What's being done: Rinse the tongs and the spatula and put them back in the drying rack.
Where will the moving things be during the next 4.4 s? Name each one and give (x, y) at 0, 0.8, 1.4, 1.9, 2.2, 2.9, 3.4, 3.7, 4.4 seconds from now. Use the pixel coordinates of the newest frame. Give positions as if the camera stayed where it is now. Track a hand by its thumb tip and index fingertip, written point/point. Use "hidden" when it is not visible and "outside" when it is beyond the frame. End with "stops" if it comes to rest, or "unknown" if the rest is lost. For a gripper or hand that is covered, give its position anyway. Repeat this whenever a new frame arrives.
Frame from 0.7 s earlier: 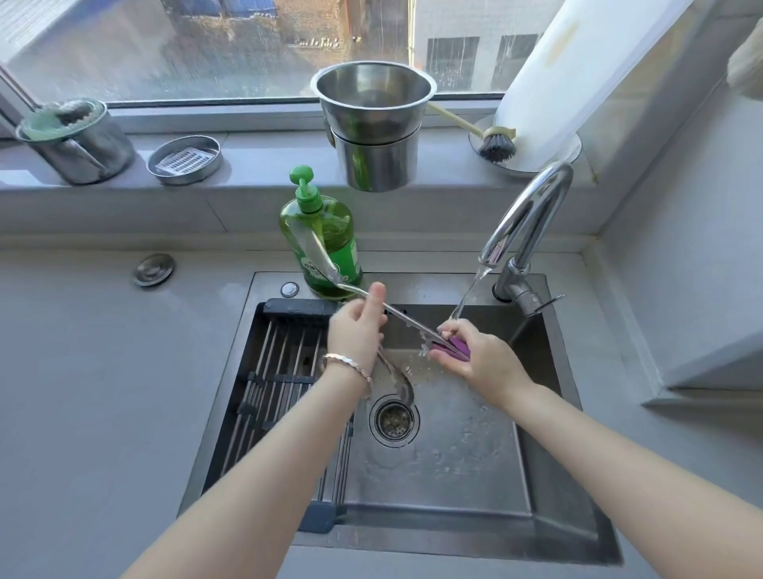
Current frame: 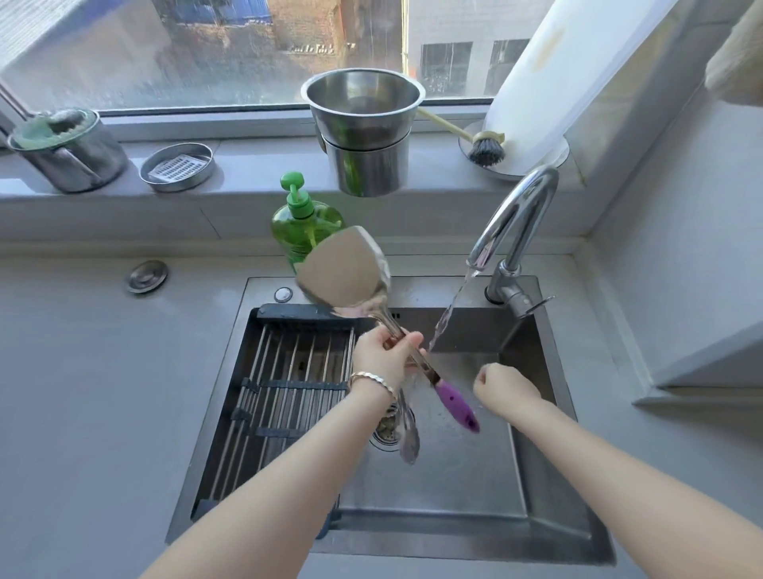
metal spatula with purple handle: (399, 334) (414, 361) (401, 352) (405, 354) (365, 374) (330, 399) (301, 414) stops
steel tongs: (404, 412) (410, 411) (319, 355) (345, 388) (362, 410) (272, 420) (262, 424) (272, 409) (270, 395)
left hand: (418, 337)/(415, 341) (413, 336)/(417, 352) (382, 361)/(377, 360) (393, 362)/(386, 377) (370, 341)/(377, 354) (272, 385)/(265, 360) (271, 391)/(255, 376) (280, 377)/(269, 372) (252, 379)/(250, 383)
right hand: (483, 377)/(480, 389) (515, 300)/(544, 282) (477, 381)/(477, 354) (460, 385)/(452, 377) (352, 391)/(355, 398) (334, 419)/(327, 427) (296, 425)/(310, 420) (269, 397)/(302, 377) (265, 416)/(294, 402)

